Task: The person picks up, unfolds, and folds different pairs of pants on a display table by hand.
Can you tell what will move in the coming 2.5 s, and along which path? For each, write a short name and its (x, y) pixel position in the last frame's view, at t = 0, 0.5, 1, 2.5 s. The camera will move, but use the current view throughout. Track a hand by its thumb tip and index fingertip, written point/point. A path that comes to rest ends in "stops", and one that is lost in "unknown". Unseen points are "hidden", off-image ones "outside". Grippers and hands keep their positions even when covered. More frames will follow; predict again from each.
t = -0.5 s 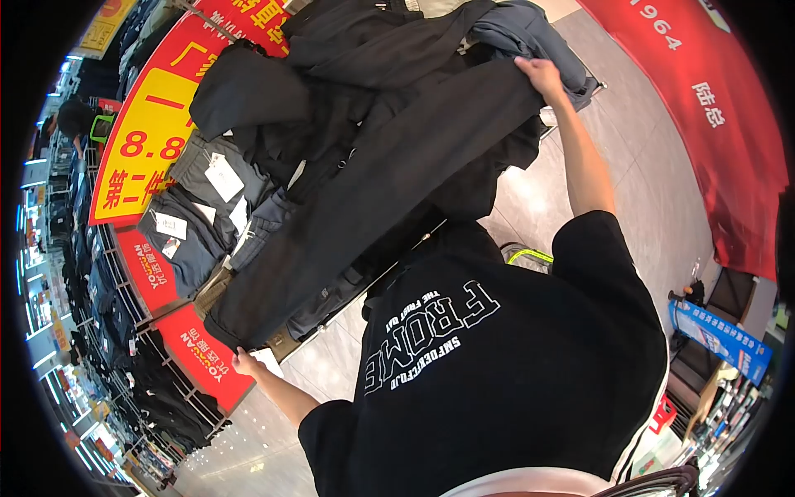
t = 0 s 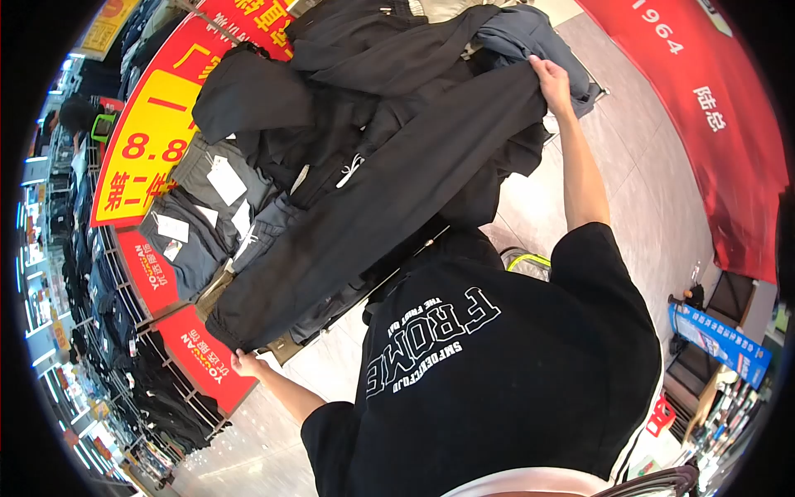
black pants: (379, 196) (346, 228) (335, 230) (387, 246)
left hand: (240, 347)/(234, 350) (232, 320)/(225, 326) (200, 324)/(201, 326) (249, 354)/(255, 366)
right hand: (532, 59)/(532, 73) (515, 91)/(515, 98) (519, 85)/(514, 91) (531, 119)/(528, 121)

